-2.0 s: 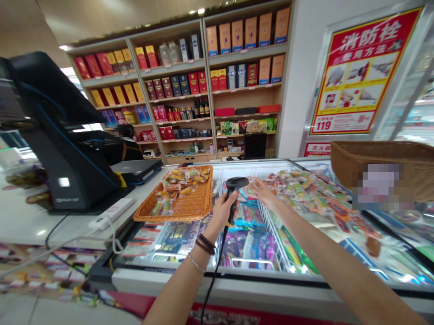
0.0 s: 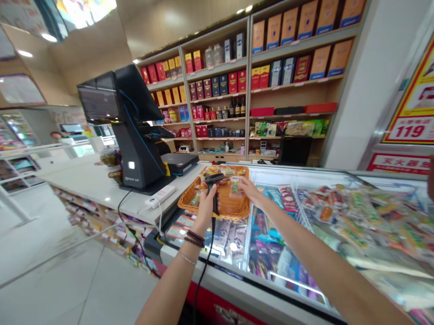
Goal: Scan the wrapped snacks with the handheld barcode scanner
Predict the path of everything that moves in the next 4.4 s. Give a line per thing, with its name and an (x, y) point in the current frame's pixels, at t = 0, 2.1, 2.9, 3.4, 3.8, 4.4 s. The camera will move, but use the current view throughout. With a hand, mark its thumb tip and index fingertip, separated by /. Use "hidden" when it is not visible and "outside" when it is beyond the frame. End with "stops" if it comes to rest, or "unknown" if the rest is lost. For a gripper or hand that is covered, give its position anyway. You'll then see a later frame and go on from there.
black handheld barcode scanner: (214, 186) (311, 187) (203, 173) (195, 182) (222, 182) (275, 196)
green-label wrapped snack: (235, 186) (385, 192) hidden hidden hidden hidden
orange wrapped snack: hidden hidden hidden (211, 190) (243, 182) (293, 178)
left hand: (219, 182)/(216, 194) (326, 185)/(309, 196) (208, 168)/(207, 182) (198, 174)/(200, 188) (227, 178)/(226, 191) (285, 196)/(277, 204)
right hand: (233, 186)/(230, 182) (371, 183)/(374, 175) (227, 174)/(221, 166) (215, 196)/(211, 193) (237, 180)/(240, 177) (284, 176)/(289, 175)

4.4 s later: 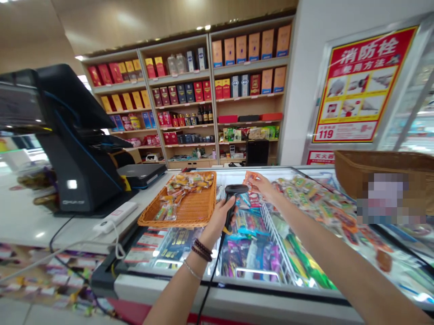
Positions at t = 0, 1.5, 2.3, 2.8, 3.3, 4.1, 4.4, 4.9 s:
black handheld barcode scanner: (233, 197) (243, 196) (179, 189) (171, 193) (191, 194) (230, 196) (232, 199) (236, 194)
orange wrapped snack: (250, 178) (260, 180) hidden hidden hidden hidden hidden hidden
green-label wrapped snack: hidden hidden hidden (193, 190) (200, 195) (248, 182) (248, 184) (258, 185)
left hand: (239, 196)/(236, 204) (248, 195)/(242, 205) (183, 184)/(185, 196) (171, 188)/(177, 200) unknown
right hand: (243, 177)/(248, 176) (253, 184)/(255, 179) (209, 179)/(202, 173) (197, 194)/(193, 188) (195, 196)/(199, 196) (242, 173)/(243, 179) (244, 173)/(245, 179) (254, 179)/(255, 180)

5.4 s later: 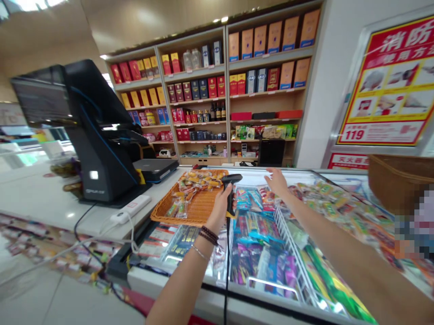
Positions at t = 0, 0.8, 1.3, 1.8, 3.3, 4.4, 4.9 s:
black handheld barcode scanner: (231, 186) (185, 190) (209, 193) (237, 197) (213, 187) (186, 188) (231, 188)
green-label wrapped snack: hidden (211, 187) (211, 190) (252, 184) hidden hidden hidden
yellow-green wrapped snack: hidden hidden hidden hidden hidden (206, 187) (250, 188)
left hand: (236, 180)/(234, 191) (188, 184)/(190, 197) unknown
right hand: (265, 176)/(264, 169) (215, 190)/(211, 186) (208, 189)/(207, 188) (246, 183)/(248, 181) (261, 181)/(260, 174) (203, 186)/(205, 190) (244, 185)/(248, 184)

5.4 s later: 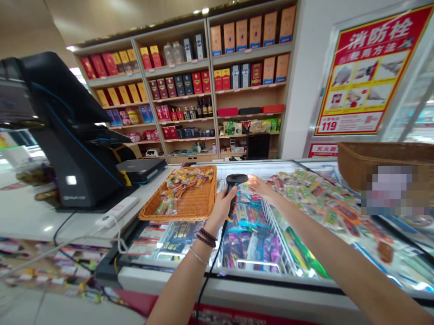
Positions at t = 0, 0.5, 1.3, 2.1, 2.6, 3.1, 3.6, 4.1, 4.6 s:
black handheld barcode scanner: (234, 187) (235, 186) (236, 189) (238, 192) (257, 182) (248, 174) (179, 179) (179, 186) (181, 186)
yellow-green wrapped snack: (250, 182) (253, 183) (255, 183) (255, 183) (272, 180) hidden hidden hidden hidden
left hand: (241, 184)/(236, 193) (242, 185)/(240, 193) (243, 191)/(238, 198) (244, 193)/(238, 202) (265, 181)/(258, 193) (255, 170)/(252, 181) (182, 173)/(183, 186) (181, 179)/(185, 190) (185, 177)/(185, 190)
right hand: (241, 183)/(241, 180) (244, 184)/(246, 180) (248, 183)/(249, 180) (250, 185)/(250, 183) (266, 179)/(266, 175) (286, 165)/(286, 155) (204, 181)/(197, 176) (199, 193)/(198, 188) (198, 184)/(199, 184)

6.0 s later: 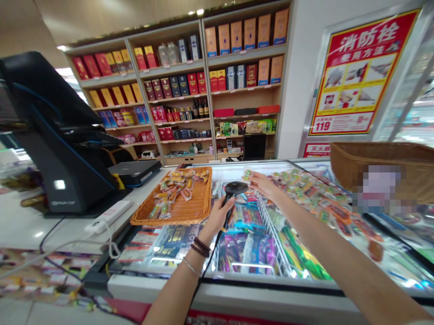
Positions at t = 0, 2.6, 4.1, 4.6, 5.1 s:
black handheld barcode scanner: (233, 194) (212, 188) (211, 172) (165, 191) (175, 188)
green-label wrapped snack: (248, 176) (231, 174) hidden hidden hidden
red-orange wrapped snack: hidden hidden hidden (190, 188) (199, 181)
left hand: (238, 196)/(232, 206) (216, 188)/(214, 199) (217, 168)/(216, 178) (169, 182)/(172, 197) (179, 181)/(179, 194)
right hand: (244, 178)/(246, 176) (226, 171)/(228, 175) (244, 162)/(241, 156) (190, 200)/(189, 197) (195, 183)/(197, 177)

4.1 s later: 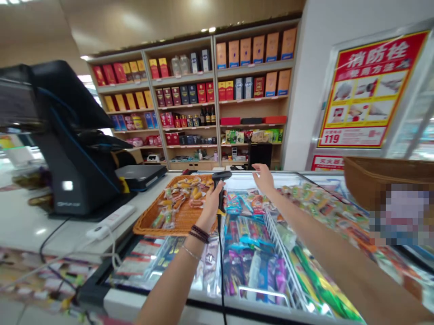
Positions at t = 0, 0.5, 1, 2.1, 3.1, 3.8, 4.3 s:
black handheld barcode scanner: (220, 182) (171, 199) (181, 197) (224, 197) (237, 192) (229, 185) (178, 197)
red-orange wrapped snack: hidden (194, 196) (205, 190) (240, 178) (259, 181) hidden hidden
left hand: (226, 179)/(224, 189) (175, 190)/(177, 206) (187, 190)/(185, 203) (231, 197)/(225, 209) (244, 188)/(238, 199) (235, 179)/(232, 191) (182, 187)/(184, 200)
right hand: (253, 173)/(249, 166) (194, 209)/(194, 205) (200, 192)/(203, 186) (235, 179)/(238, 173) (253, 183)/(255, 179) (258, 177)/(255, 170) (199, 199)/(193, 197)

